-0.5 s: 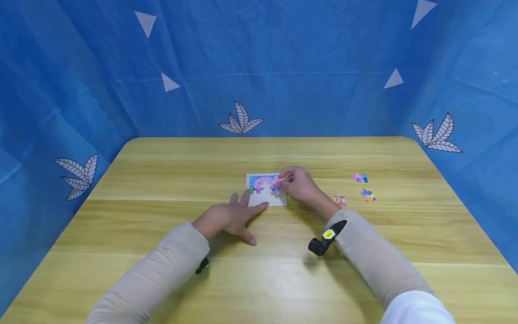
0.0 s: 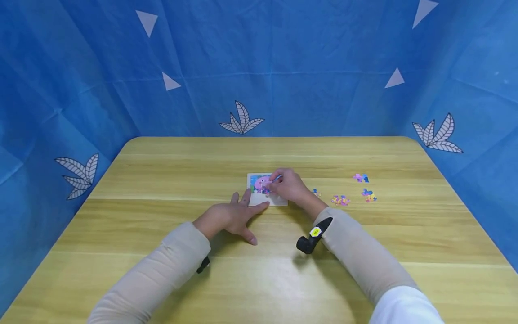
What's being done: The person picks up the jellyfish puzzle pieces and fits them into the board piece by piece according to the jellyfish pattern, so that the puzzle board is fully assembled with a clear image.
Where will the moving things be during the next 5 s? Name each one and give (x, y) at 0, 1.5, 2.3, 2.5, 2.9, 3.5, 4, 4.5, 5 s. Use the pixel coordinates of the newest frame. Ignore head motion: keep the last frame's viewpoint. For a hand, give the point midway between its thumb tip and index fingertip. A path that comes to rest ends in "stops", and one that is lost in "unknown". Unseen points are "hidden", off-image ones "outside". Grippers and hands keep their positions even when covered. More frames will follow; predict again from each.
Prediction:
right hand: (270, 185) (271, 186) (273, 186) (278, 181) (308, 172) (352, 170) (368, 173) (360, 174) (358, 175)

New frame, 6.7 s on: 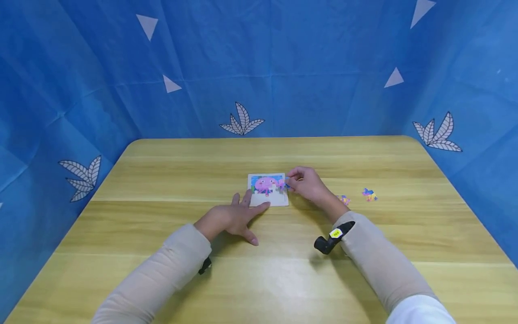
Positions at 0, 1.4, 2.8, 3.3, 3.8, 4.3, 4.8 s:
right hand: (288, 179) (280, 185) (279, 185) (280, 186) (294, 184) (312, 190) (315, 194)

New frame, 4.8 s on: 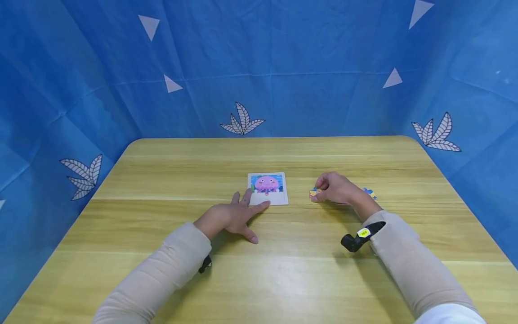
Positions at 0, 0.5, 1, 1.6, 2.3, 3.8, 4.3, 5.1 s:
yellow corner puzzle piece: (315, 193) (311, 192) (297, 186) (273, 188) (256, 194) stops
right hand: (315, 193) (313, 187) (301, 181) (277, 182) (259, 191) (262, 185) stops

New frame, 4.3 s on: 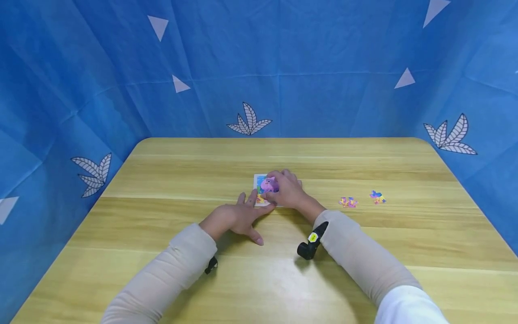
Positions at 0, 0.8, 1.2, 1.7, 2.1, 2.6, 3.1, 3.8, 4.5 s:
right hand: (267, 186) (265, 186) (266, 182) (266, 182) (267, 184) (290, 182) (316, 187) (342, 199) (345, 200)

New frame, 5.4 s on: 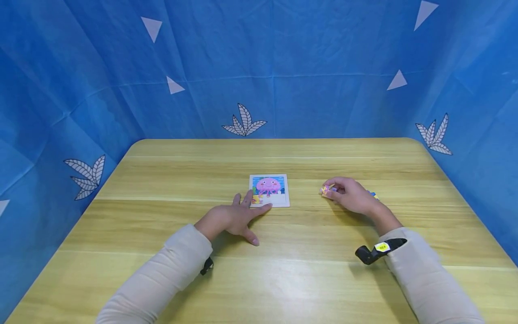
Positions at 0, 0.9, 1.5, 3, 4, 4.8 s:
pink and yellow puzzle piece: (328, 191) (287, 197) (270, 199) stops
right hand: (325, 190) (291, 195) (274, 195) (273, 199) (302, 190) (362, 191)

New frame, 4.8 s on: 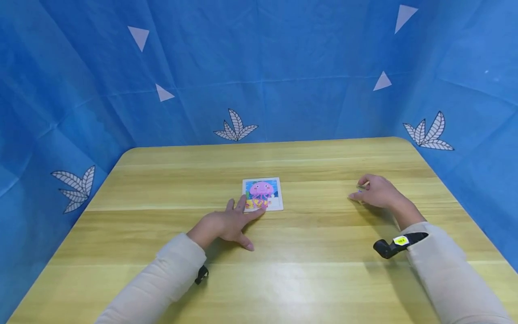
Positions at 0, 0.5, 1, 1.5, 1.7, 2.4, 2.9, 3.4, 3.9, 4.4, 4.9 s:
blue and yellow puzzle piece: (361, 196) (360, 195) (355, 196) (342, 194) (333, 194) (302, 197) (284, 200) (272, 202) (272, 202) (271, 204) hidden
right hand: (354, 190) (359, 196) (354, 194) (342, 190) (335, 191) (304, 195) (287, 196) (276, 197) stops

